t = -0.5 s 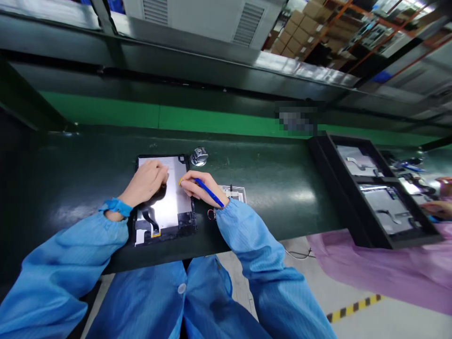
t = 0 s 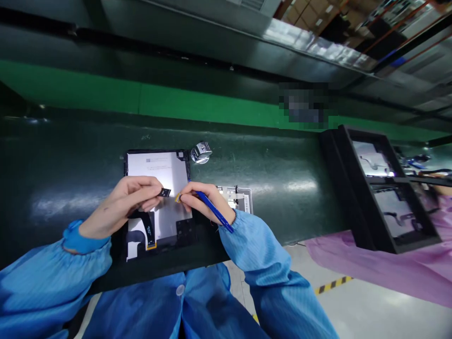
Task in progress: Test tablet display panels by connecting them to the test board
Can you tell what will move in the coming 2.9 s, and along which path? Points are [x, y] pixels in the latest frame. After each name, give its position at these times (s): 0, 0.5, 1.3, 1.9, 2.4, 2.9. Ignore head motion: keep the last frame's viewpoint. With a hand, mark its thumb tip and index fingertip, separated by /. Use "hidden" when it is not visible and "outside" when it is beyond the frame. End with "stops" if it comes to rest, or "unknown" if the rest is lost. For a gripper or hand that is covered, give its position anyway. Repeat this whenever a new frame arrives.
blue pen: [213, 211] [215, 211] [215, 213] [251, 210] [196, 257] [205, 250]
left hand: [165, 188]/[154, 205] [174, 196]/[176, 201] [175, 198]/[176, 205] [175, 195]/[174, 200] [149, 174]/[153, 163] [140, 167]/[141, 153]
right hand: [179, 198]/[180, 202] [180, 197]/[183, 204] [179, 201]/[184, 205] [243, 178]/[225, 179] [162, 231]/[176, 245] [169, 225]/[181, 235]

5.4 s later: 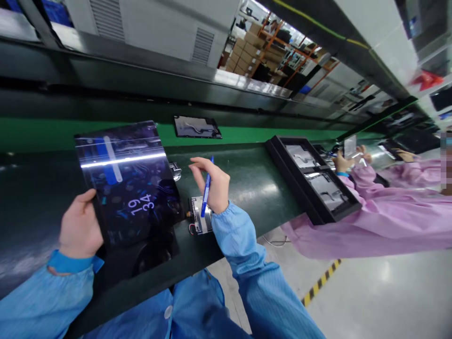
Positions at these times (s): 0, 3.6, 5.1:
tablet display panel: [131, 184] [156, 212] [162, 197]
blue pen: [207, 188] [182, 144] [113, 279]
clear protective film: [131, 184] [65, 188] [129, 223]
left hand: [99, 190]/[109, 181] [113, 201]/[131, 189] [132, 209]/[132, 209]
right hand: [194, 170]/[190, 164] [168, 130]/[161, 119] [120, 329]/[109, 308]

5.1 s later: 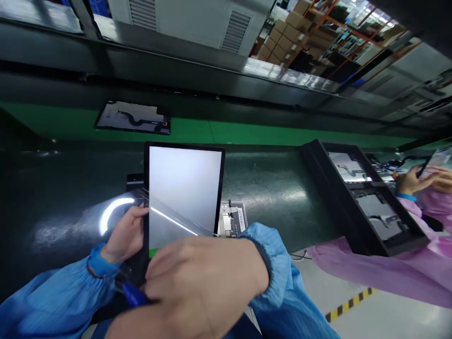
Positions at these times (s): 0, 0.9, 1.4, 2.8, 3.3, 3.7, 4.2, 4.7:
tablet display panel: [184, 200] [188, 201] [171, 205] [182, 207] [182, 213] [179, 238] [174, 282] [200, 287]
blue pen: [133, 294] hidden hidden [239, 226] [238, 224] [233, 242] [210, 194] [223, 223]
clear protective film: [152, 231] [149, 249] [176, 196] [166, 196] [165, 195] hidden hidden hidden
left hand: [154, 208]/[154, 210] [145, 212]/[151, 207] [145, 202]/[160, 191] [139, 197]/[144, 197] [139, 198]/[152, 186] unknown
right hand: outside/[128, 327] outside unknown

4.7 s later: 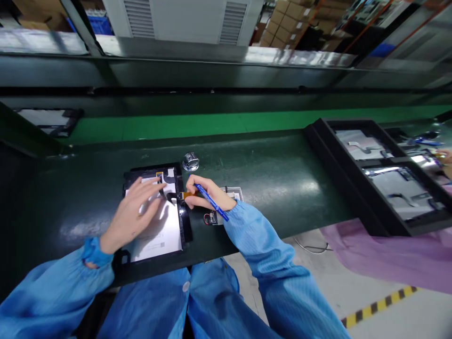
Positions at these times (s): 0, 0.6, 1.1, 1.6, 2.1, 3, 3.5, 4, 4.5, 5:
tablet display panel: [154, 218] [152, 216] [153, 218] [134, 225] [135, 115] [65, 121] stops
tablet display panel: [185, 221] [185, 221] [185, 221] [185, 221] [185, 221] [159, 216] [125, 212] [168, 194] [167, 197] [164, 193]
blue pen: [211, 202] [202, 213] [196, 180] [190, 180] [202, 181] [208, 193] [214, 184] [219, 184] [213, 186] [207, 195]
test board with orange flex cable: [226, 206] [227, 202] [220, 209] [220, 209] [220, 209] [218, 209] [217, 206] [217, 205] [217, 208] [219, 204]
left hand: [157, 199]/[167, 186] [180, 205]/[175, 213] [126, 215]/[113, 212] [107, 220]/[99, 201] [141, 104]/[147, 106] [170, 268]/[164, 236] [126, 252]/[123, 235] [168, 250]/[181, 262] [167, 171]/[168, 176] [169, 178]/[162, 190]
right hand: [184, 200]/[196, 193] [177, 209]/[189, 203] [192, 172]/[186, 150] [187, 170]/[181, 148] [191, 183]/[192, 176] [186, 193]/[186, 187] [189, 178]/[190, 179] [190, 177]/[188, 180] [185, 180]/[185, 184] [177, 190]/[180, 194]

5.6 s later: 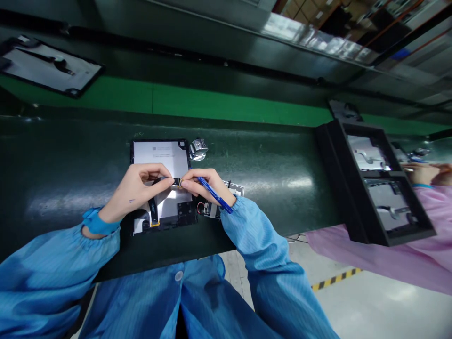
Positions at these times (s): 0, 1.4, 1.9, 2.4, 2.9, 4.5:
tablet display panel: [164, 186] [163, 185] [163, 185] [159, 186] [157, 183] [191, 196]
blue pen: [214, 194] [212, 197] [212, 199] [217, 230] [187, 220] [212, 238]
left hand: [176, 180]/[173, 186] [178, 185]/[178, 194] [179, 192]/[180, 199] [150, 159]/[150, 142] [143, 161]/[140, 140] unknown
right hand: [179, 185]/[181, 188] [178, 188]/[179, 191] [180, 190]/[185, 196] [176, 205]/[190, 212] [157, 208]/[170, 218] [178, 194]/[193, 165]

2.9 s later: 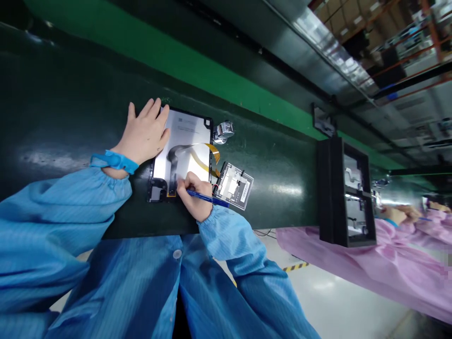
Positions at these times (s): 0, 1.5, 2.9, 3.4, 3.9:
tablet display panel: [181, 155] [217, 170] hidden hidden [195, 147]
blue pen: [207, 198] [229, 217] [247, 194] [260, 169] [277, 179]
right hand: [179, 181]/[189, 193] [208, 170]/[230, 145] [244, 176]/[240, 173] [264, 131]/[247, 122] [265, 136]/[240, 112]

